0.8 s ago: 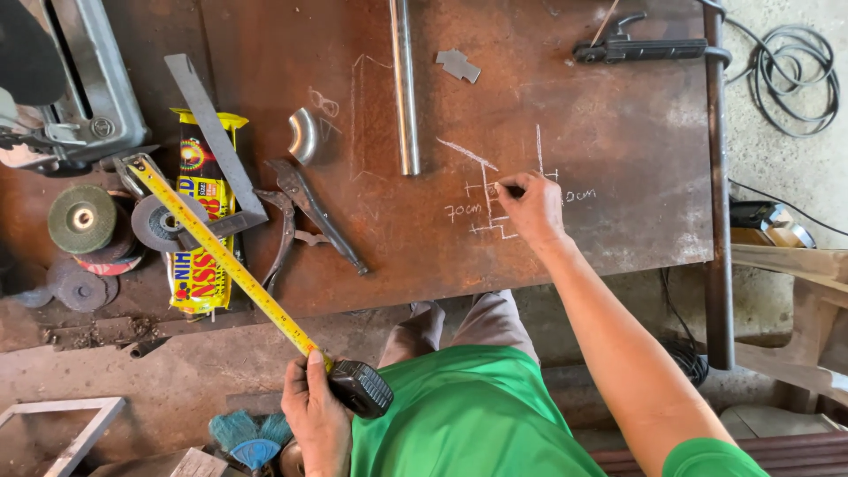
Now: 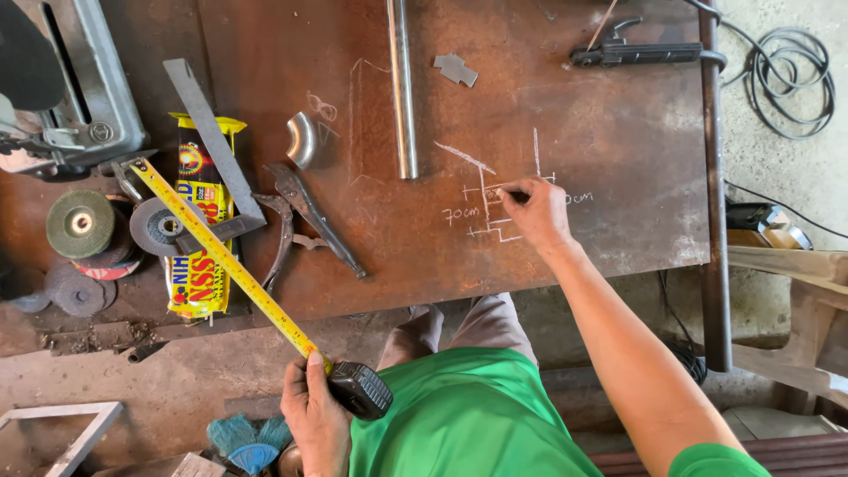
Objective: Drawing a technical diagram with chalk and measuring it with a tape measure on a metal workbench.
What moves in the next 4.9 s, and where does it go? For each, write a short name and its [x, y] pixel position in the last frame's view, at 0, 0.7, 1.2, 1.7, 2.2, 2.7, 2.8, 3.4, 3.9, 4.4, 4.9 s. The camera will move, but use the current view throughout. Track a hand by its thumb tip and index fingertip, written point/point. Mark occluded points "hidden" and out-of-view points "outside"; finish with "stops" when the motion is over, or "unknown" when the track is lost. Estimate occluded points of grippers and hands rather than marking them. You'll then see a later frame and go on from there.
small white chalk piece: [500, 192] [507, 193] [511, 188] [507, 207] [499, 210] [510, 207] [507, 207] [505, 204] [514, 204] [509, 206] [518, 201]
right hand: [505, 198]/[506, 190] [511, 198]/[510, 191] [515, 193]/[517, 188] [512, 212]/[513, 208] [502, 215]/[504, 209] [513, 211]/[513, 206] [511, 210]/[511, 206] [508, 209]/[508, 206] [516, 210]/[518, 206] [512, 212]/[511, 207] [520, 206]/[521, 202]

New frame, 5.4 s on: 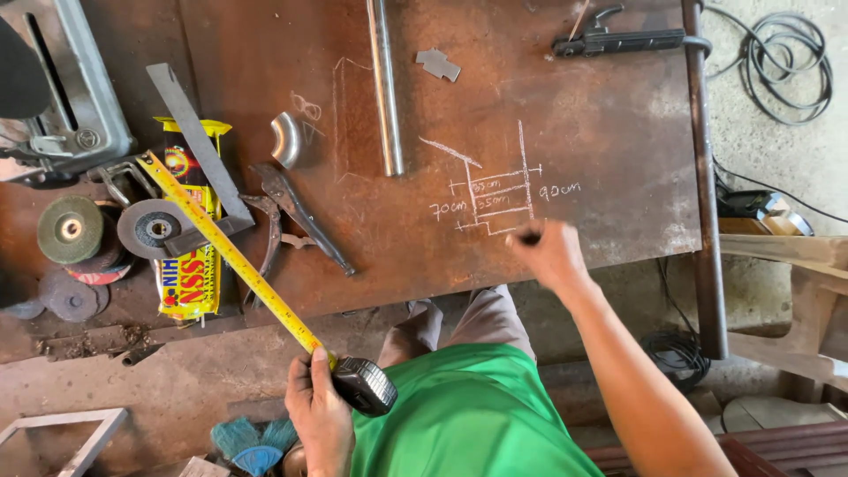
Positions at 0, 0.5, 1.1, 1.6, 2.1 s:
black tape measure with yellow blade: [363, 386] [382, 378] [476, 387] [556, 374] [585, 355]
left hand: [317, 355]/[334, 362] [341, 343]/[357, 350] [428, 368]/[445, 367] [516, 364]/[521, 358] [534, 363]/[528, 353]
right hand: [514, 244]/[518, 245] [539, 338]/[539, 333] [595, 249]/[608, 212] [566, 397]/[525, 348] [582, 377]/[553, 339]

